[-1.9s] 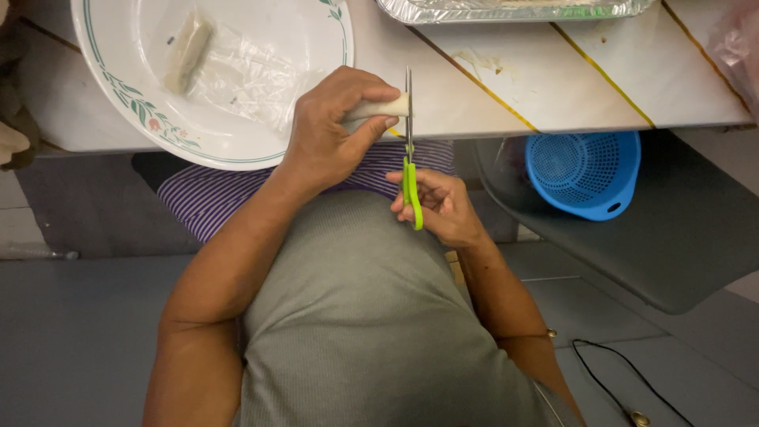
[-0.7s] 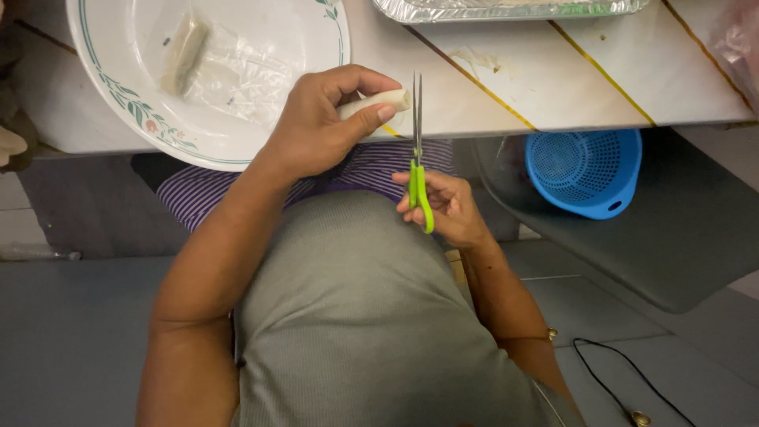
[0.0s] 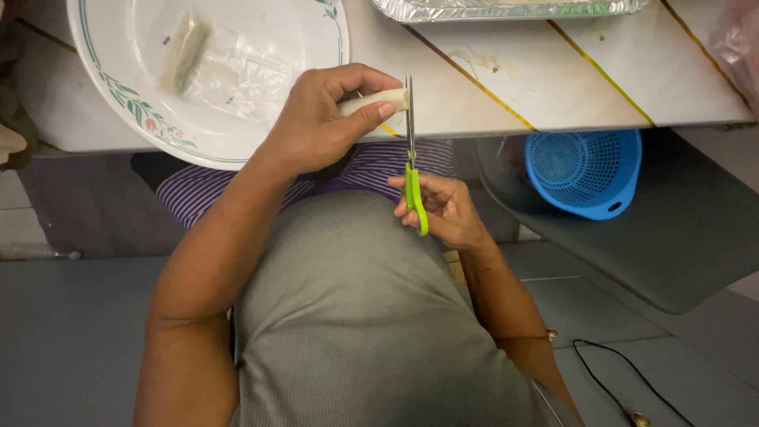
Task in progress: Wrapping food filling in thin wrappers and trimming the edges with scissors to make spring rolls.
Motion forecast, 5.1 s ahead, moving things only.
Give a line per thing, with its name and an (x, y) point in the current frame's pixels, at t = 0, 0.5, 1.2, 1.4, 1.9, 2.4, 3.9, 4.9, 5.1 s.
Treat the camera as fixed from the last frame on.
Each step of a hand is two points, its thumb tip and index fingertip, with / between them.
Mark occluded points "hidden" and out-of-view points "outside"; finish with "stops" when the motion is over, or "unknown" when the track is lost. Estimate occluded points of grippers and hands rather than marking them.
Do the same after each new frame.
green-handled scissors: (412, 165) (412, 165) (425, 157) (430, 144) (454, 130) (473, 91) (466, 59) stops
pale spring roll: (374, 102) (374, 104) (372, 109) (371, 107) (368, 100) (377, 110) (375, 112) (381, 119) (387, 117)
left hand: (393, 106)/(397, 89) (394, 107)/(399, 94) (394, 110)/(399, 108) (394, 107)/(401, 102) (388, 102)/(394, 93) (396, 116)/(402, 99) (396, 118)/(399, 97) (399, 125)/(407, 109) (394, 123)/(403, 100)
right hand: (402, 218)/(392, 182) (402, 216)/(394, 183) (414, 207)/(408, 175) (424, 192)/(436, 154) (441, 182)/(456, 149) (486, 133)/(501, 95) (400, 112)/(407, 102) (405, 127)/(412, 112) (407, 140)/(430, 92)

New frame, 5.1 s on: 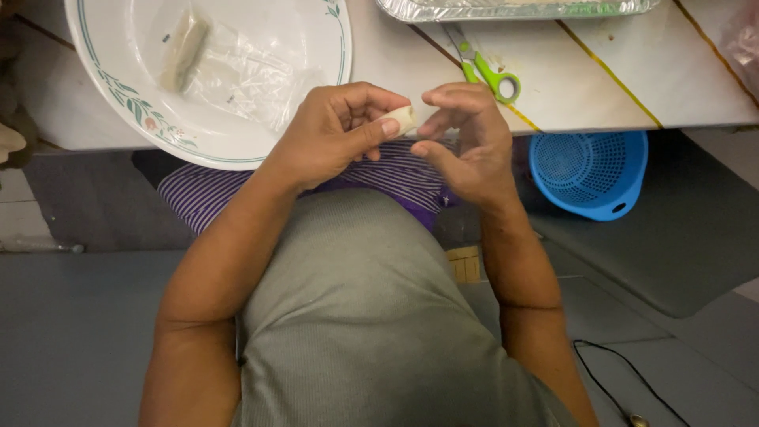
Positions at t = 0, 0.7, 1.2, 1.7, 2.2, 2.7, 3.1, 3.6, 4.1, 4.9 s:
pale spring roll: (391, 122) (388, 137) (384, 137) (387, 139) (382, 152) (388, 148) (378, 150) (372, 150) stops
left hand: (398, 129)/(408, 105) (410, 159)/(409, 126) (407, 152)/(410, 128) (405, 150)/(408, 136) (381, 120)/(405, 138) (383, 166)/(387, 129) (374, 175)/(370, 133) (362, 168)/(359, 142) (365, 167)/(368, 151) (364, 163)/(369, 155)
right hand: (411, 146)/(435, 97) (404, 148)/(416, 113) (407, 146)/(421, 133) (406, 143)/(420, 137) (397, 155)/(407, 136) (401, 158)/(414, 126) (401, 154)/(408, 129) (389, 160)/(406, 120) (378, 155)/(404, 111) (381, 144)/(402, 127)

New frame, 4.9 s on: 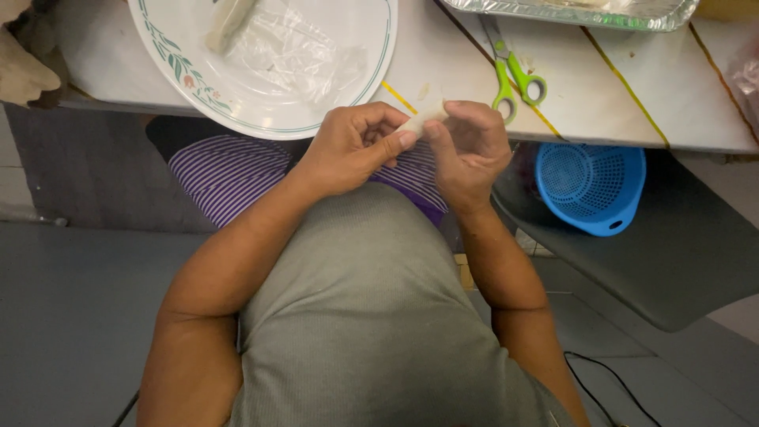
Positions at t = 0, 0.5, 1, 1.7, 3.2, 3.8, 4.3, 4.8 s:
pale spring roll: (421, 122) (424, 125) (426, 125) (439, 130) (346, 138) (362, 53) outside (308, 7)
clear plastic bag: (291, 53) (291, 53) (291, 53) (291, 53) (276, 63) (276, 62) (265, 59) (280, 59)
left hand: (413, 136)/(416, 131) (413, 136)/(419, 130) (417, 141)/(423, 135) (417, 163)/(418, 130) (294, 112)/(298, 118) (246, 104)/(247, 112) (259, 110)/(256, 116) (280, 103)/(271, 99)
right hand: (431, 121)/(455, 105) (419, 140)/(473, 98) (423, 135)/(468, 95) (450, 129)/(438, 112) (337, 141)/(321, 94) (350, 65)/(353, 22) (305, 9)/outside (301, 89)/(302, 77)

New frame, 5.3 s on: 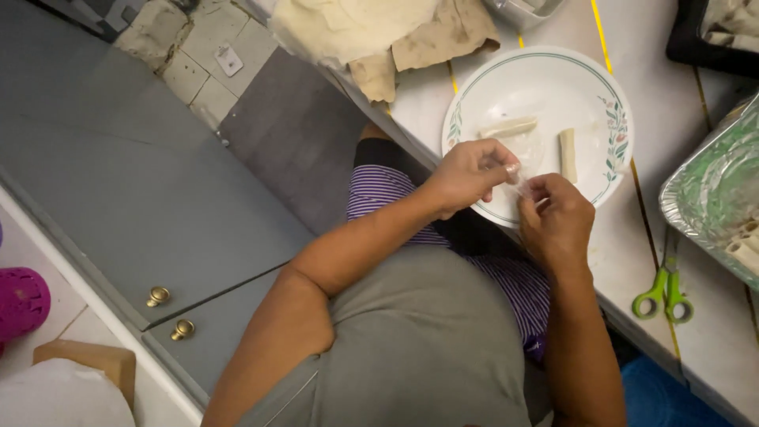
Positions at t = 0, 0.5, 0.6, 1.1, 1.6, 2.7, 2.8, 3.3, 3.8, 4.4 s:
clear plastic bag: (515, 154) (517, 165) (516, 166) (517, 162) (518, 167) (515, 156) (516, 151) (517, 158) (524, 159) (528, 162)
spring roll with darker filling: (508, 128) (507, 131) (506, 130) (509, 132) (514, 136) (517, 137) (518, 135) (520, 144) stops
left hand: (514, 170)/(516, 166) (516, 188)/(514, 175) (515, 185)/(511, 174) (511, 181)/(517, 164) (496, 182)/(509, 167) (505, 167)/(500, 166) (501, 168)/(498, 163) (509, 163)/(506, 160) (506, 167)/(509, 155) (508, 166)/(511, 162)
right hand: (526, 194)/(530, 192) (543, 181)/(545, 178) (540, 182)/(545, 175) (528, 178)/(537, 182) (531, 196)/(539, 190) (518, 195)/(527, 197) (517, 190)/(528, 193) (529, 181)/(527, 181) (550, 172)/(546, 183) (524, 180)/(547, 180)

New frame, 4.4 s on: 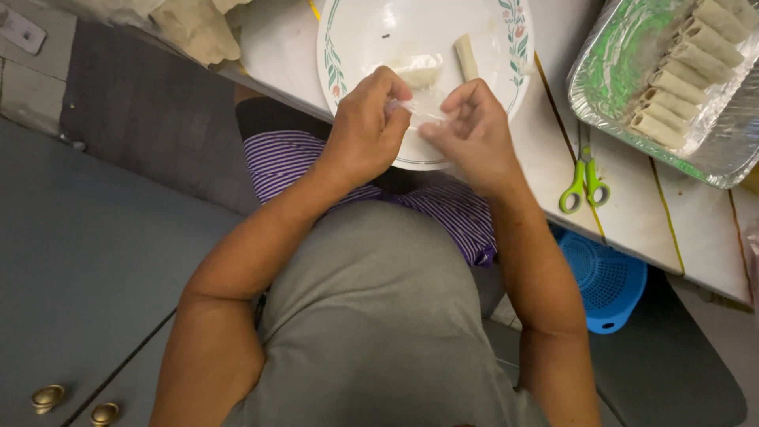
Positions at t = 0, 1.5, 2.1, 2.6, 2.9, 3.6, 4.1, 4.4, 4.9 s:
pale spring roll: (467, 62) (467, 62) (469, 61) (488, 123) (460, 153) (453, 143) (445, 140) (443, 132) (441, 131)
left hand: (402, 109)/(403, 102) (407, 125)/(402, 122) (420, 134)/(407, 126) (416, 121)/(408, 118) (424, 120)/(408, 124) (426, 134)/(418, 127) (419, 138)/(421, 132) (420, 148)/(425, 134) (421, 155)/(422, 145)
right hand: (424, 120)/(449, 113) (440, 130)/(461, 110) (465, 85)/(483, 67) (485, 140)/(497, 126) (460, 170)/(470, 155) (449, 152)/(465, 144) (451, 151)/(463, 146) (445, 148)/(467, 138) (442, 150)/(460, 148)

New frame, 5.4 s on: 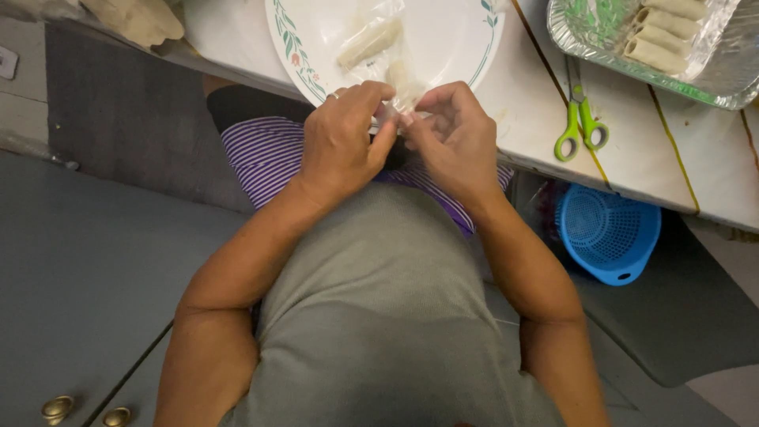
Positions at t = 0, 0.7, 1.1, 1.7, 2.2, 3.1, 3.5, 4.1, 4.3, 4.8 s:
pale spring roll: (402, 87) (397, 82) (390, 78) (383, 78) (389, 78) (392, 81) (394, 80) (387, 92) (386, 92) (386, 98)
left hand: (395, 115)/(391, 96) (388, 127)/(386, 105) (384, 135)/(386, 119) (387, 139)/(382, 117) (397, 129)/(397, 113) (404, 124)/(395, 120) (406, 128)/(401, 121) (404, 129)/(397, 125) (408, 133)/(400, 127) (344, 78)/(355, 64)
right hand: (405, 117)/(423, 105) (396, 125)/(420, 88) (404, 125)/(412, 78) (405, 113)/(412, 103) (411, 101)/(419, 109) (411, 104)/(405, 83) (393, 106)/(384, 76) (386, 98)/(379, 55) (389, 98)/(390, 58) (395, 89)/(387, 65)

